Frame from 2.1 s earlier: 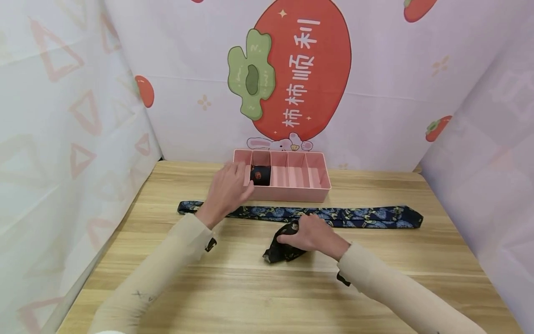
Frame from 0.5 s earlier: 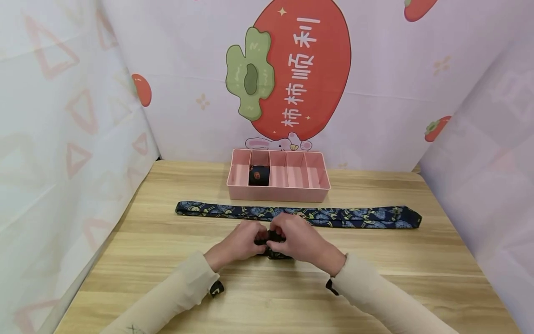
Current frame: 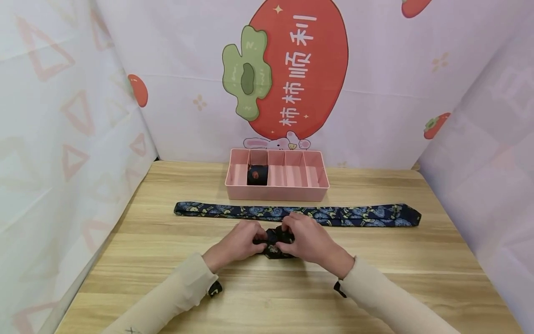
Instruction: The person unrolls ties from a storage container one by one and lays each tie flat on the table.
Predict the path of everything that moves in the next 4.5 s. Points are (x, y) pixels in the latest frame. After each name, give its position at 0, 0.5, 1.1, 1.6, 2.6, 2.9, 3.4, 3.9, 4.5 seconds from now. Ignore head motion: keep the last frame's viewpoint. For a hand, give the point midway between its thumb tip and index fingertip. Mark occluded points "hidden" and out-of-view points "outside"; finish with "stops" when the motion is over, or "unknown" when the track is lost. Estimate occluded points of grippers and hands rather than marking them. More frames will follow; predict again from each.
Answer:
black tie with beige flowers: (277, 242) (288, 242) (284, 244) (284, 245) (280, 244) (282, 244) (277, 244) stops
left hand: (268, 245) (269, 245) (268, 246) (254, 246) (244, 246) (242, 246) (242, 246) (235, 245) (235, 246)
right hand: (281, 241) (310, 239) (294, 239) (307, 245) (315, 243) (325, 240) (309, 244) (325, 245) (315, 248)

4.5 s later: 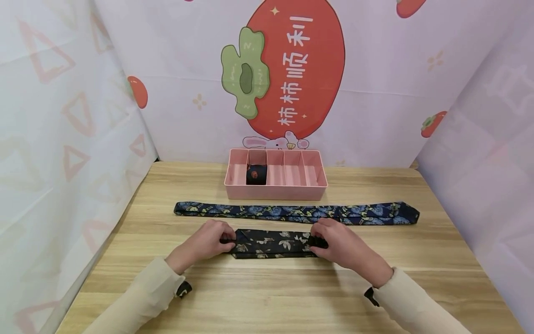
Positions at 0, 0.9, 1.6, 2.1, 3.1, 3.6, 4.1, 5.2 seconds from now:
left hand: (235, 244) (226, 244) (216, 244) (215, 244) (204, 243) (198, 244) (194, 245) (184, 245)
right hand: (313, 246) (328, 239) (337, 241) (329, 241) (337, 239) (346, 241) (357, 241) (362, 238)

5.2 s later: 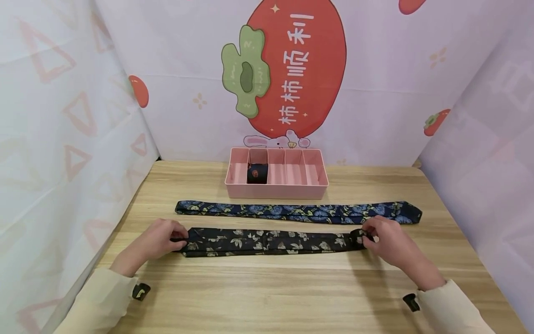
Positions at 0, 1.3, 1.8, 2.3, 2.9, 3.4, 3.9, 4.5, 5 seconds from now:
black tie with beige flowers: (274, 241) (275, 240) (278, 239) (281, 240) (283, 240) (288, 239) (289, 238) (292, 238) (297, 238)
right hand: (363, 238) (365, 235) (375, 237) (387, 235) (387, 235) (407, 235) (403, 236) (417, 235) (422, 235)

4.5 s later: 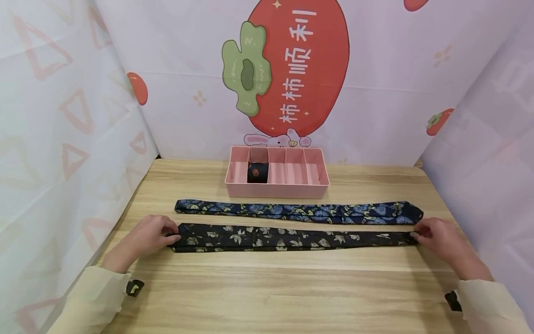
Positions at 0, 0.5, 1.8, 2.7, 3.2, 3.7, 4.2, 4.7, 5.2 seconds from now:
left hand: (177, 239) (179, 237) (188, 199) (241, 165) (245, 168) stops
right hand: (418, 236) (423, 236) (403, 192) (279, 155) (254, 173) (254, 177) (252, 175) stops

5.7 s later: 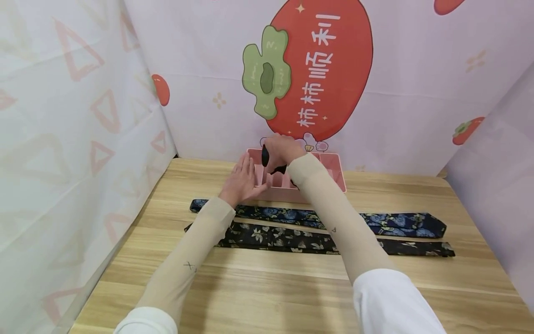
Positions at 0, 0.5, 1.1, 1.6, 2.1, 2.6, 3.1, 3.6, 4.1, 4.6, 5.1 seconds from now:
navy tie with orange flowers: (270, 160) (280, 154) (287, 194) (299, 244) (301, 266) (302, 268) (308, 270) (310, 271) (312, 274) (314, 275) (310, 277)
left hand: (261, 172) (261, 172) (261, 173) (261, 172) (262, 172) (260, 169) (265, 194) (284, 263) (296, 271) stops
right hand: (267, 164) (278, 160) (286, 206) (300, 257) (299, 276) (301, 278) (308, 273) (317, 266) (319, 268) (321, 266) (305, 271)

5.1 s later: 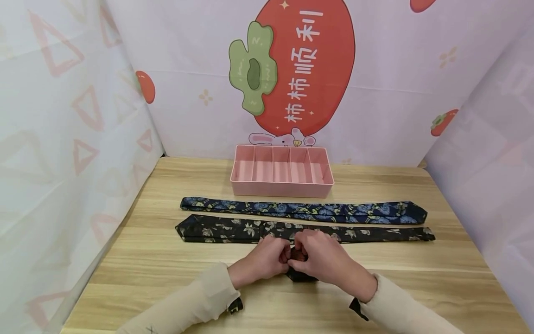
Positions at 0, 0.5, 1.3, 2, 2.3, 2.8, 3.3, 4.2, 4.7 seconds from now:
navy tie with orange flowers: (300, 267) (308, 265) (303, 265) (319, 261) (321, 261) (301, 263) (298, 263) (291, 262) (291, 262)
left hand: (287, 265) (289, 266) (294, 266) (289, 267) (289, 266) (277, 267) (256, 265) (247, 265) (245, 265)
right hand: (295, 261) (318, 259) (307, 260) (343, 255) (351, 253) (323, 259) (338, 259) (334, 261) (333, 258)

